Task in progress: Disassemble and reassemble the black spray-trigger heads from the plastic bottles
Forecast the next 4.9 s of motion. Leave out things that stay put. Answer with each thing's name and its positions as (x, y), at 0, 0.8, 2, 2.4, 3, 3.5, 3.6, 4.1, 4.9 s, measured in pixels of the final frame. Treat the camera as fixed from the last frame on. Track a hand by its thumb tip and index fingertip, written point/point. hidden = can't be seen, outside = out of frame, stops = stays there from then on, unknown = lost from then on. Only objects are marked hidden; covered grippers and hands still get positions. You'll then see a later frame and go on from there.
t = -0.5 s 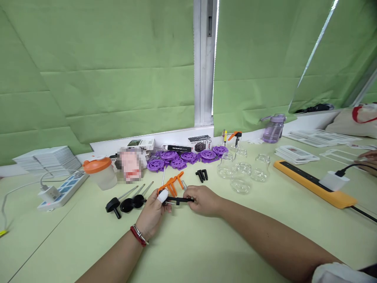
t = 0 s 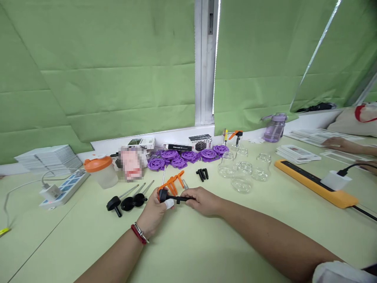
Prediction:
black spray head with orange trigger: (164, 196) (164, 197) (169, 190) (171, 193) (173, 193) (172, 194) (172, 195) (171, 195) (173, 199)
black nozzle tube: (186, 199) (185, 199) (177, 208) (183, 219) (183, 223) (182, 221) stops
left hand: (175, 200)/(169, 192) (175, 202)/(169, 195) (186, 223)/(165, 178) (188, 231)/(170, 179) (192, 240)/(175, 183) (191, 231)/(176, 185) (191, 231)/(175, 186) (190, 227)/(175, 188) (191, 222)/(176, 190)
right hand: (188, 202)/(183, 203) (189, 202)/(181, 202) (177, 210)/(175, 215) (177, 208)/(177, 218) (178, 211)/(174, 217) (178, 210)/(171, 214) (178, 209)/(170, 213) (178, 209)/(177, 217) (180, 208)/(177, 216)

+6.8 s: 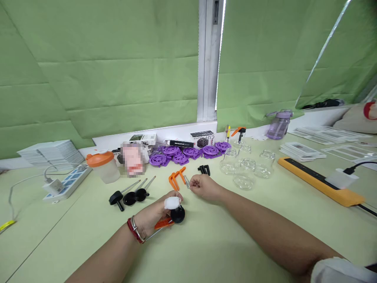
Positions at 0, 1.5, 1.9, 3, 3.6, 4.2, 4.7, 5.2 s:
right hand: (191, 190)/(190, 190) (180, 212)/(179, 204) stops

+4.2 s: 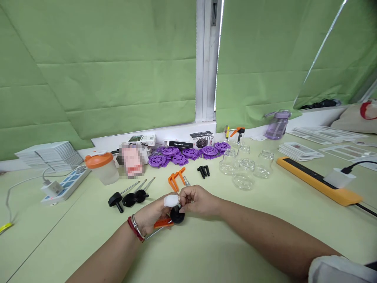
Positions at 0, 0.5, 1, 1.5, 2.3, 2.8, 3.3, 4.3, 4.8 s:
black spray head with orange trigger: (177, 215) (177, 215) (176, 215) (176, 215) (176, 215) (175, 216) (176, 216) hidden (161, 193)
left hand: (180, 199)/(182, 202) (179, 199)/(183, 202) (179, 200)/(183, 203) (179, 199)/(183, 202) (179, 199)/(183, 203) (178, 198)/(182, 204) (177, 196)/(182, 205) (144, 185)/(167, 175) (166, 190)/(169, 182)
right hand: (179, 214)/(182, 206) (179, 215)/(180, 206) (179, 214)/(180, 207) (178, 214)/(181, 207) (178, 213)/(181, 207) (178, 213)/(180, 206) (178, 213)/(180, 206) (182, 191)/(184, 199) (188, 187)/(185, 177)

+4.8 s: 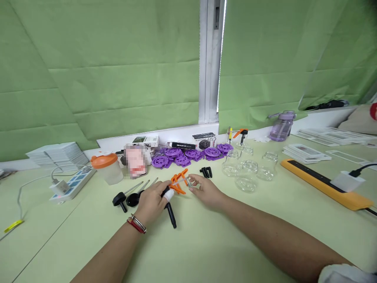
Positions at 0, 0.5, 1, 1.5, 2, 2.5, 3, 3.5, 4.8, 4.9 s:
black spray head with orange trigger: (166, 193) (159, 190) (157, 191) (157, 191) (157, 191) (157, 191) (157, 191) hidden hidden hidden
black nozzle tube: (173, 219) (169, 202) (176, 202) stops
black spray head with metal stem: hidden hidden hidden (143, 195) (140, 185) (149, 180) (160, 184) (164, 189) stops
orange trigger lever: (184, 175) (184, 175) (184, 175) (184, 175) (181, 176) (183, 174) (195, 174) (198, 165) (188, 179) (185, 178)
left hand: (169, 191)/(172, 183) (160, 185)/(158, 181) (145, 185)/(146, 186) (141, 200)/(147, 189) (138, 190)/(142, 182) (147, 188)/(153, 173) (153, 195)/(166, 183) (158, 195)/(174, 189) (159, 196)/(168, 181) (160, 195)/(166, 180)
right hand: (191, 188)/(188, 178) (190, 193)/(187, 186) (194, 188)/(189, 183) (187, 192)/(182, 187) (188, 193)/(183, 184) (189, 189)/(185, 177) (200, 171)/(201, 170) (206, 165)/(206, 166) (193, 186)/(188, 173) (192, 188)/(187, 176)

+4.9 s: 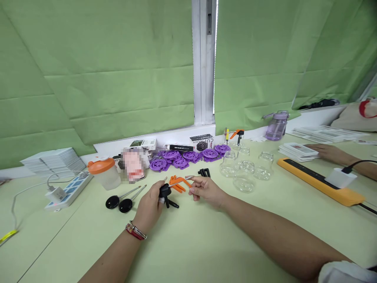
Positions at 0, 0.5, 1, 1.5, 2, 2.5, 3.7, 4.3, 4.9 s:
black spray head with metal stem: (165, 191) (167, 192) (168, 195) (172, 199) (167, 194) (165, 191) (164, 191) (175, 196) (192, 195)
orange trigger lever: (182, 181) (178, 185) (177, 188) (178, 191) (179, 190) (176, 187) (175, 186) (183, 191) (202, 191)
small metal pin: hidden hidden hidden hidden hidden (191, 187) (190, 187) (199, 165) (191, 175)
left hand: (158, 198)/(165, 183) (159, 197)/(163, 189) (160, 197)/(165, 190) (164, 199)/(172, 186) (161, 197)/(168, 186) (159, 196)/(164, 184) (157, 195)/(164, 183) (169, 200)/(176, 188) (185, 199)/(192, 185)
right hand: (190, 190)/(185, 179) (188, 194)/(182, 187) (187, 195)/(181, 191) (186, 201)/(179, 198) (188, 197)/(184, 193) (195, 190)/(193, 193) (189, 183)/(186, 181) (198, 160)/(197, 159) (190, 170)/(191, 167)

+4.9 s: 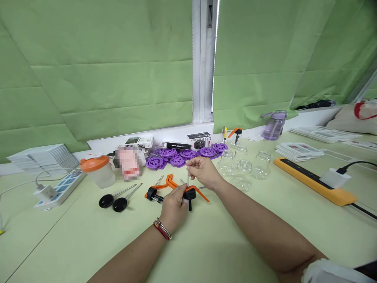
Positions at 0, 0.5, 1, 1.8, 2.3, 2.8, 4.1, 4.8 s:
black spray head with metal stem: (189, 194) (185, 194) (185, 194) (185, 194) (181, 191) (183, 188) (181, 188) (179, 196)
orange trigger lever: (199, 191) (196, 192) (196, 193) (196, 194) (178, 187) (179, 185) (176, 185) (176, 194)
small metal pin: (188, 175) (183, 178) (182, 182) (182, 183) hidden hidden hidden hidden
left hand: (182, 198)/(189, 184) (178, 200)/(184, 182) (178, 200)/(184, 184) (178, 201)/(185, 187) (177, 197)/(181, 183) (180, 197)/(183, 183) (183, 193)/(182, 184) (186, 197)/(183, 190)
right hand: (187, 169)/(188, 166) (183, 173)/(185, 170) (181, 178)/(181, 176) (182, 180)/(182, 179) (188, 202)/(175, 175) (188, 192)/(175, 178) (185, 190)/(177, 188) (183, 194)/(176, 193)

